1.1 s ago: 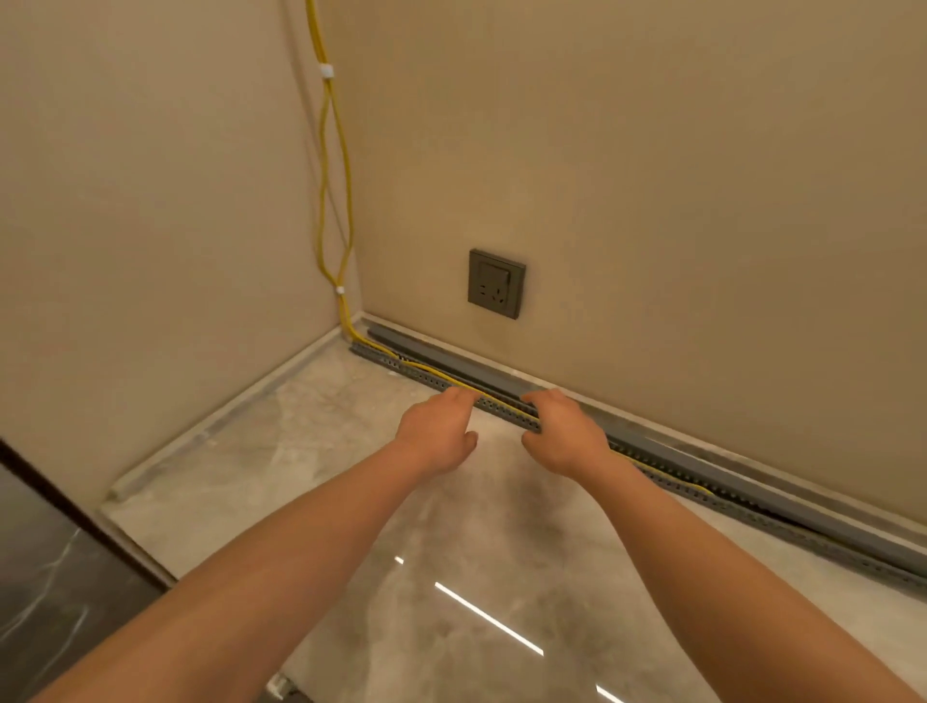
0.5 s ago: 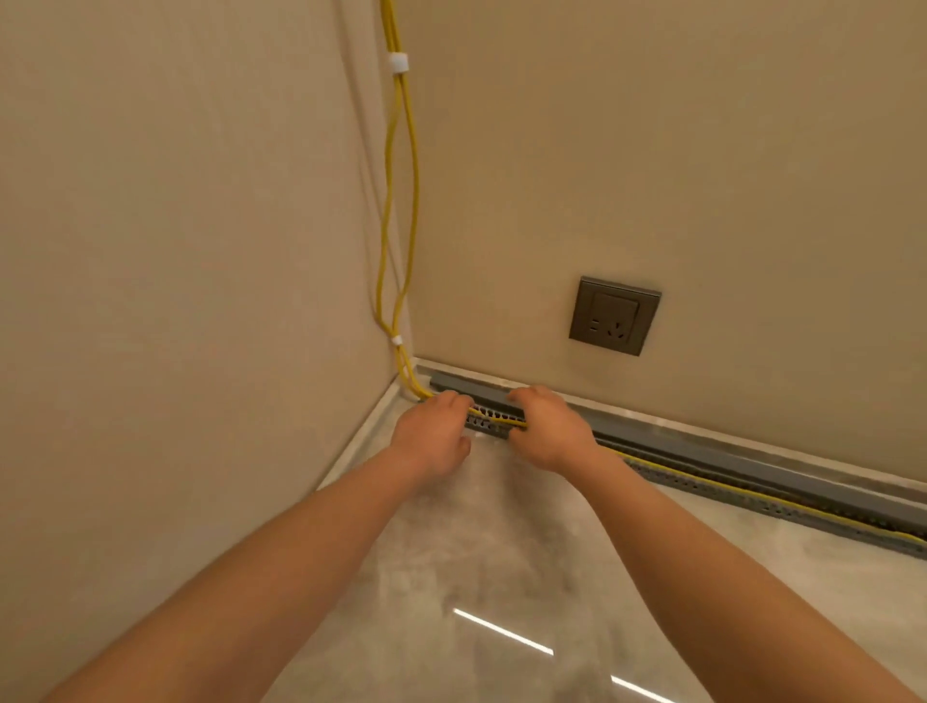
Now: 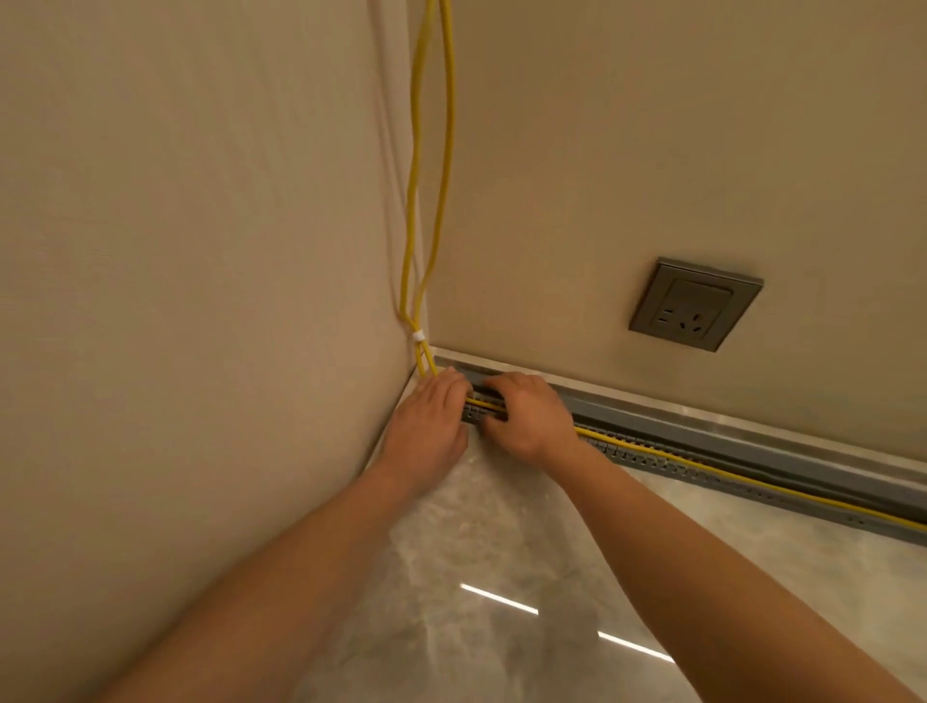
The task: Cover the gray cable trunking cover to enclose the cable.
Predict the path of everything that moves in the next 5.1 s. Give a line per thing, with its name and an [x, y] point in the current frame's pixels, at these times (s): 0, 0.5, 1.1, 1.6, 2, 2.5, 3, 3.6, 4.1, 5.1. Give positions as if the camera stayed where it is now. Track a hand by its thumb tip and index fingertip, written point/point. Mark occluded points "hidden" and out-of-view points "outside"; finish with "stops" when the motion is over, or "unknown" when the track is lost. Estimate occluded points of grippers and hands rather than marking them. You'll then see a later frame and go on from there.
gray trunking cover strip: [753, 452] [759, 455] [752, 457] [764, 464] [766, 474] [766, 478] [772, 474] stops
gray slotted trunking base: [746, 488] [737, 488] [725, 485] [750, 496] [750, 501] [744, 501] [741, 500] [749, 494] [751, 489] [750, 485]
left hand: [455, 445]/[459, 400] [448, 424]/[454, 386] [447, 411]/[449, 361] [447, 409]/[445, 351] [454, 409]/[466, 383] [453, 404]/[464, 390] [459, 413]/[466, 389] [467, 401]/[458, 395] [467, 402]/[465, 380] [454, 424]/[449, 407]
right hand: [482, 420]/[486, 384] [491, 385]/[489, 385] [490, 381]/[472, 375] [485, 392]/[462, 387] [483, 400]/[462, 394] [478, 412]/[473, 400] [486, 438]/[473, 411] [483, 404]/[474, 401] [484, 401]/[495, 395] [486, 400]/[496, 403]

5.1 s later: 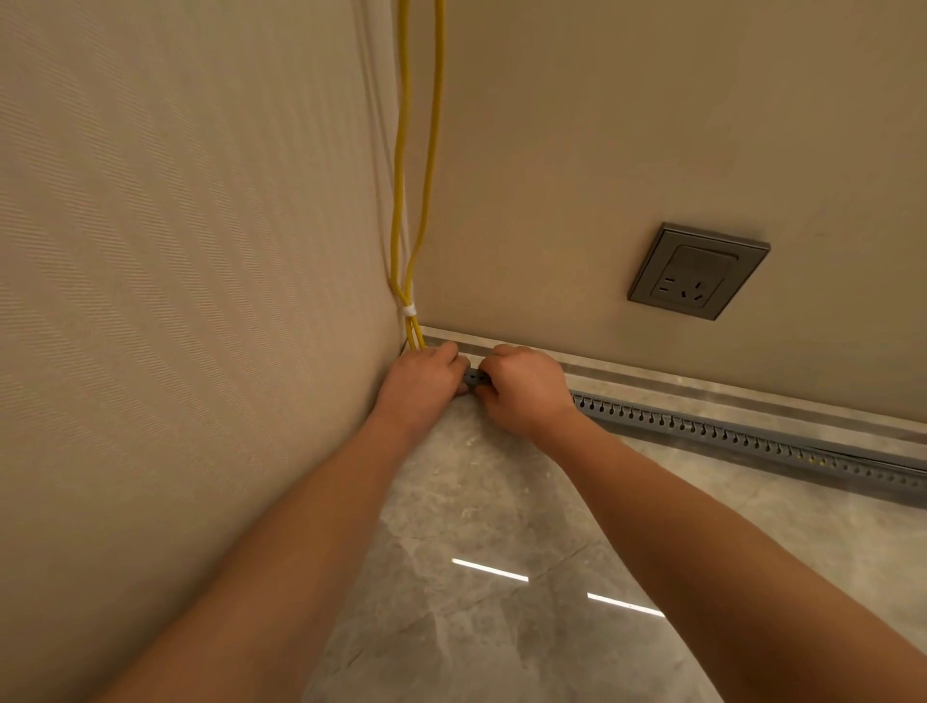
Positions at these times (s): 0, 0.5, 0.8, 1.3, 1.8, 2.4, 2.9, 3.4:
gray trunking cover strip: [753, 436] [791, 462] [848, 480] [905, 487] [882, 479] [876, 446] [864, 426] [894, 435]
gray slotted trunking base: [750, 452] [786, 483] [841, 498] [905, 511] [879, 500] [874, 466] [862, 446] [892, 455]
left hand: [447, 406]/[441, 389] [477, 400]/[459, 371] [525, 421]/[519, 392] [687, 465]/[689, 426] [796, 466]/[792, 444] [779, 436]/[771, 416] [758, 423]/[766, 400] [827, 445]/[809, 410]
right hand: [481, 380]/[491, 382] [530, 410]/[517, 395] [588, 439]/[567, 417] [764, 488]/[735, 459] outside outside outside outside

